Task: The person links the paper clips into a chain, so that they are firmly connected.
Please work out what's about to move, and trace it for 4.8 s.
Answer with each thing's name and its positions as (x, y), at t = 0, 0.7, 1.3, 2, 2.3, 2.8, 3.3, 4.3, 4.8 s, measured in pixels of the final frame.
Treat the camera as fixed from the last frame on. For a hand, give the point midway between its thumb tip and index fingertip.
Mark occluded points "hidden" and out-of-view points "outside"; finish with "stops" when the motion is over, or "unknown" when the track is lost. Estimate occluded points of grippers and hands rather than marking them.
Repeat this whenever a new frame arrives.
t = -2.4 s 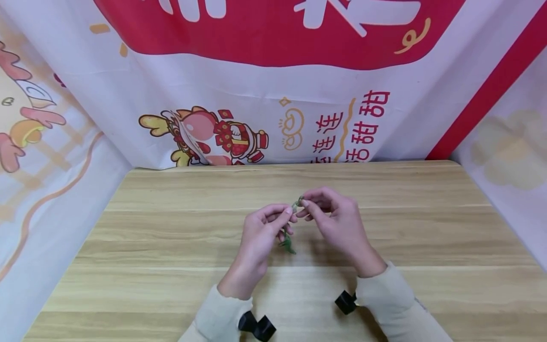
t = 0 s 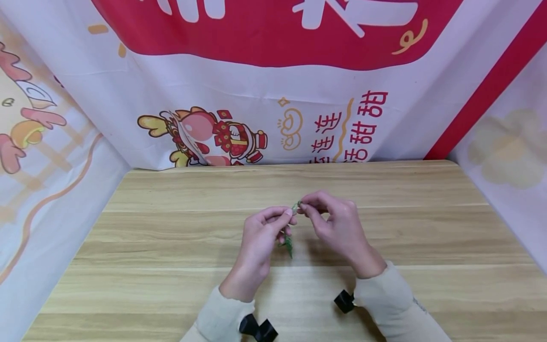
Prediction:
green paper clip chain: (288, 240) (284, 239) (294, 242) (285, 231) (279, 225) (282, 227) (284, 229) stops
green paper clip: hidden hidden hidden hidden hidden (295, 209) (300, 204) (304, 201) (300, 198)
left hand: (289, 211) (286, 210) (294, 216) (277, 198) (272, 197) (277, 201) (281, 204) (282, 203) (284, 207)
right hand: (297, 205) (298, 205) (296, 210) (280, 222) (279, 227) (289, 207) (294, 202) (304, 198) (299, 198)

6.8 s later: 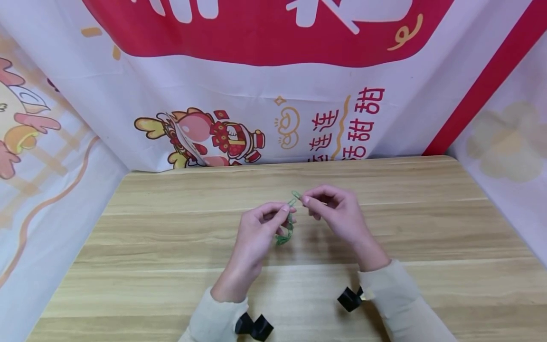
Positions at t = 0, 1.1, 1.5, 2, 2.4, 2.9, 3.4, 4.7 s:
green paper clip chain: (288, 232) (286, 230) (287, 240) (264, 234) (252, 234) (231, 238) (219, 237) (222, 239)
green paper clip: hidden hidden hidden hidden hidden (249, 221) (248, 223) (294, 206)
left hand: (287, 208) (285, 206) (290, 208) (261, 195) (244, 192) (210, 199) (194, 199) (193, 197)
right hand: (299, 198) (301, 197) (296, 201) (267, 208) (249, 217) (250, 217) (248, 218) (293, 207)

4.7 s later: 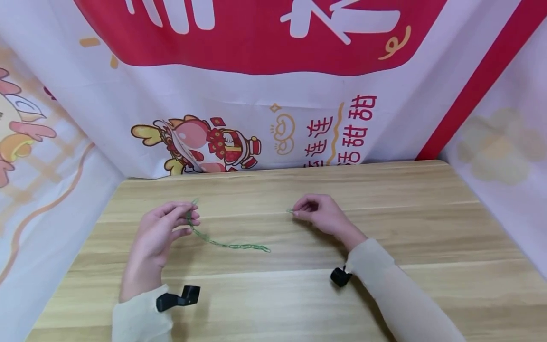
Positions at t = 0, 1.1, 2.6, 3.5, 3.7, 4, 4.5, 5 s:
green paper clip chain: (219, 244) (230, 243) (282, 237) (288, 239) (291, 239) (296, 242) stops
green paper clip: (291, 211) (314, 196) (305, 196) (302, 197) (302, 197) (301, 201) (303, 195) (301, 196)
left hand: (190, 203) (224, 197) (285, 201) (294, 206) (294, 206) (300, 208) (294, 205) (294, 204)
right hand: (289, 212) (311, 198) (303, 197) stops

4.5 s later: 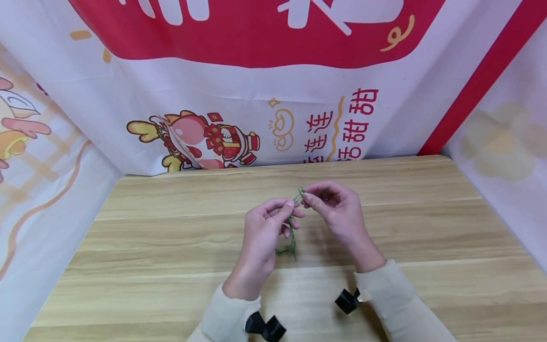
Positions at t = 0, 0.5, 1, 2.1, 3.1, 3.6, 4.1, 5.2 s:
green paper clip chain: (292, 238) (295, 239) (291, 241) (290, 239) (291, 237) (292, 239) (289, 241) (293, 217)
left hand: (292, 202) (293, 202) (289, 201) (290, 200) (289, 200) (289, 203) (287, 203) (289, 172)
right hand: (302, 193) (300, 195) (299, 195) (297, 195) (296, 195) (297, 196) (299, 196) (279, 237)

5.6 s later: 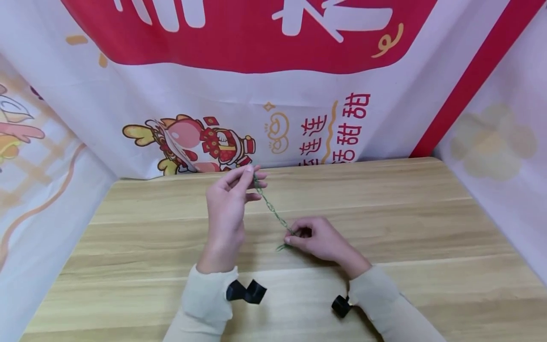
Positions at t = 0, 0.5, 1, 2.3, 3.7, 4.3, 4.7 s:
green paper clip chain: (274, 212) (260, 218) (266, 217) (302, 243) (308, 248) (313, 247) (308, 245)
left hand: (251, 165) (227, 179) (219, 183) (282, 205) (301, 214) (305, 216) (302, 213)
right hand: (281, 240) (298, 239) (309, 235) (326, 216) (317, 208) (311, 210) (309, 211)

